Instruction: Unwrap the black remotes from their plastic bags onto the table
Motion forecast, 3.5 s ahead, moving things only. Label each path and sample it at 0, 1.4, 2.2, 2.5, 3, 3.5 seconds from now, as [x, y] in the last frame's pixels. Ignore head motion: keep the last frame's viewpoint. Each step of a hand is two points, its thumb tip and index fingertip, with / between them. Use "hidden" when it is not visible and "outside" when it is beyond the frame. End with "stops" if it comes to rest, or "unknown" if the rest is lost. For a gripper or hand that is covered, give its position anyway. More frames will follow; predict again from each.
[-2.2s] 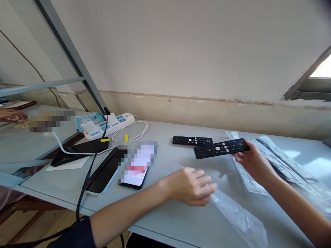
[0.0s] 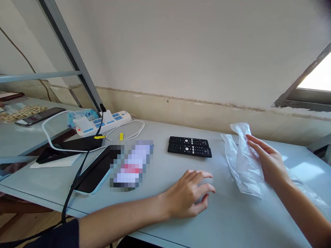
empty clear plastic bag: [249, 158] [237, 154] stops
black remote in plastic bag: hidden [260, 165] [267, 148] [224, 180] [209, 200] [210, 197]
left hand: [207, 195]/[213, 192] [206, 190]/[211, 191] [207, 195]/[211, 195] [209, 203]/[212, 201] [215, 201]/[207, 188] [206, 189]/[207, 187]
right hand: [244, 141]/[242, 138] [249, 157]/[250, 157] [254, 142]/[258, 139] [215, 173]/[207, 161] [210, 171]/[202, 171] unknown

